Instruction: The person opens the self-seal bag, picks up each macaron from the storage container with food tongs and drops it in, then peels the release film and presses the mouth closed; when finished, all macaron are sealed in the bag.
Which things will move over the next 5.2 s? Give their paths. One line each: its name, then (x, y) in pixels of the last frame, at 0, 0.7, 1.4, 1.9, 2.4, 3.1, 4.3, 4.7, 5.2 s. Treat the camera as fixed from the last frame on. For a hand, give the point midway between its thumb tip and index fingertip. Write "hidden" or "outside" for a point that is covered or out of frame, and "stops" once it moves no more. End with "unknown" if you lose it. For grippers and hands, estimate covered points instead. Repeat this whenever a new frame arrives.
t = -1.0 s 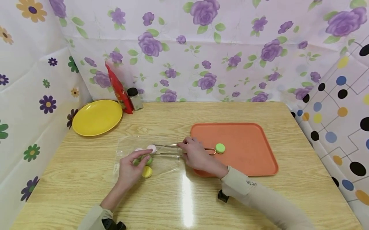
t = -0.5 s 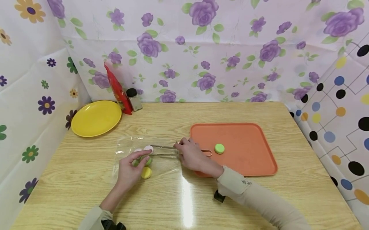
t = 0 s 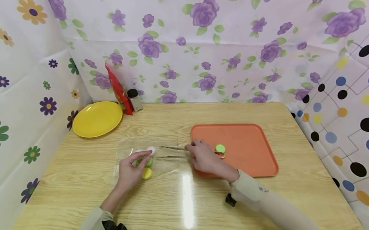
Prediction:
metal food tongs: (189, 153) (249, 159) (258, 160) (252, 159) (238, 157) (199, 155) (187, 159) (194, 160) (234, 161)
green macaron: (220, 149) (220, 149) (220, 149) (219, 149) (205, 152) (168, 158) (156, 166) stops
right hand: (186, 152) (241, 155) (250, 157) (243, 155) (229, 155) (195, 153) (183, 157) (190, 158) (225, 158)

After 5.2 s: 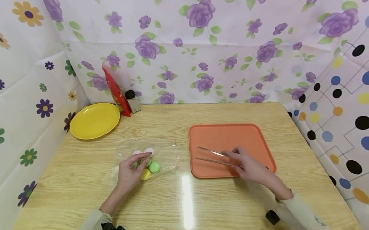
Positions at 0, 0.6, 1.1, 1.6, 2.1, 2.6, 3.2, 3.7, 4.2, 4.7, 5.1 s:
metal food tongs: (232, 161) (266, 167) (291, 166) (295, 169) (294, 170) (294, 171) (294, 172) (296, 176) stops
right hand: (223, 158) (259, 162) (282, 163) (290, 165) (288, 164) (287, 165) (287, 165) (256, 163) (190, 182) (162, 172) (162, 169)

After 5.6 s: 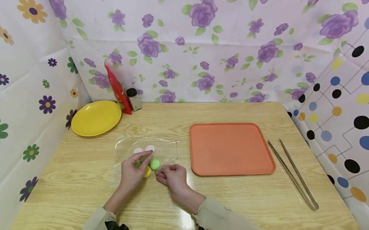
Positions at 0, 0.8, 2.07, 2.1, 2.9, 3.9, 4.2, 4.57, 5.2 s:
clear self-seal bag: (147, 158) (148, 156) (152, 156) (152, 156) (161, 134) (197, 177) (200, 178) stops
green macaron: (155, 164) (159, 157) (160, 157) (160, 156) (175, 150) (210, 198) (211, 198) (211, 200) (211, 202)
yellow macaron: (147, 171) (154, 167) (155, 167) (156, 167) (181, 145) (218, 192) (220, 195) (221, 195) hidden
pale pink macaron: (150, 149) (149, 147) (149, 148) (150, 148) (159, 146) (187, 194) (190, 198) stops
green macaron: (145, 159) (151, 157) (151, 157) (151, 157) (168, 147) (200, 194) stops
green macaron: (137, 164) (145, 169) (145, 168) (145, 167) hidden hidden hidden hidden hidden
left hand: (150, 155) (149, 152) (156, 127) (155, 126) (134, 118) (165, 160) (168, 166) (172, 166) (175, 162)
right hand: (162, 165) (171, 158) (170, 156) (171, 156) (185, 125) (221, 156) (225, 165) (226, 164) (199, 161)

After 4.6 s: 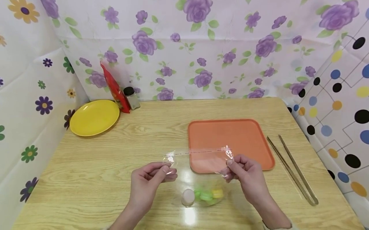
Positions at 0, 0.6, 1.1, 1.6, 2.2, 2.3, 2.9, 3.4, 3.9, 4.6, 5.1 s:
clear self-seal bag: (198, 176) (197, 175) (196, 184) (197, 184) (196, 185) (196, 185) (197, 183) (198, 180) (204, 179) (208, 178) (210, 177)
green macaron: (208, 198) (207, 200) (205, 200) (206, 201) (206, 201) (206, 201) (206, 200) (207, 199) (211, 200) (215, 199) (216, 197)
yellow macaron: (217, 194) hidden hidden hidden hidden hidden hidden (216, 191) (219, 190) (222, 190) (223, 189)
thin release film strip: hidden hidden hidden hidden hidden hidden hidden (190, 156) (225, 143) (270, 137) (297, 151)
left hand: (168, 165) (171, 161) (173, 163) (176, 166) (178, 167) (178, 167) (178, 167) (175, 165) (175, 164) (176, 162) (177, 161)
right hand: (223, 162) (194, 160) (170, 158) (173, 161) (177, 159) (177, 159) (179, 157) (192, 145) (235, 127) (302, 113) (304, 129)

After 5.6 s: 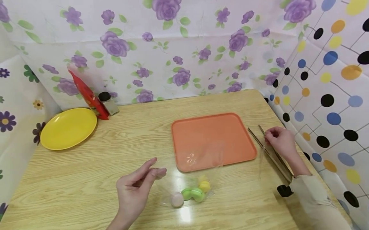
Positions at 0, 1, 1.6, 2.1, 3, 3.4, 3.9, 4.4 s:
clear self-seal bag: (191, 175) (189, 177) (186, 177) (185, 177) stops
thin release film strip: (263, 153) (261, 162) stops
left hand: (155, 163) (155, 164) (152, 160) (151, 162) (151, 166) stops
right hand: (262, 133) (220, 149) (211, 153) (211, 154) (216, 158) (216, 160) (213, 161) (213, 162)

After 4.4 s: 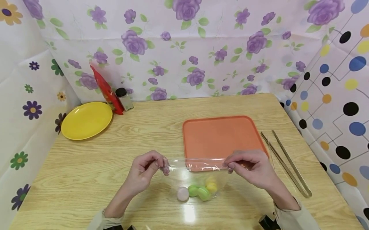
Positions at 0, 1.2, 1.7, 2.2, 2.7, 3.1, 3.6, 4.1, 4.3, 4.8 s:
clear self-seal bag: (196, 179) (197, 183) (194, 186) (196, 183) stops
left hand: (161, 163) (168, 163) (172, 173) (168, 173) (168, 171) (172, 172) (185, 175) (175, 176) (171, 176) (168, 176)
right hand: (225, 163) (199, 163) (176, 172) (209, 167) (226, 166) (225, 168) (192, 174) (202, 172) (212, 170) (224, 170)

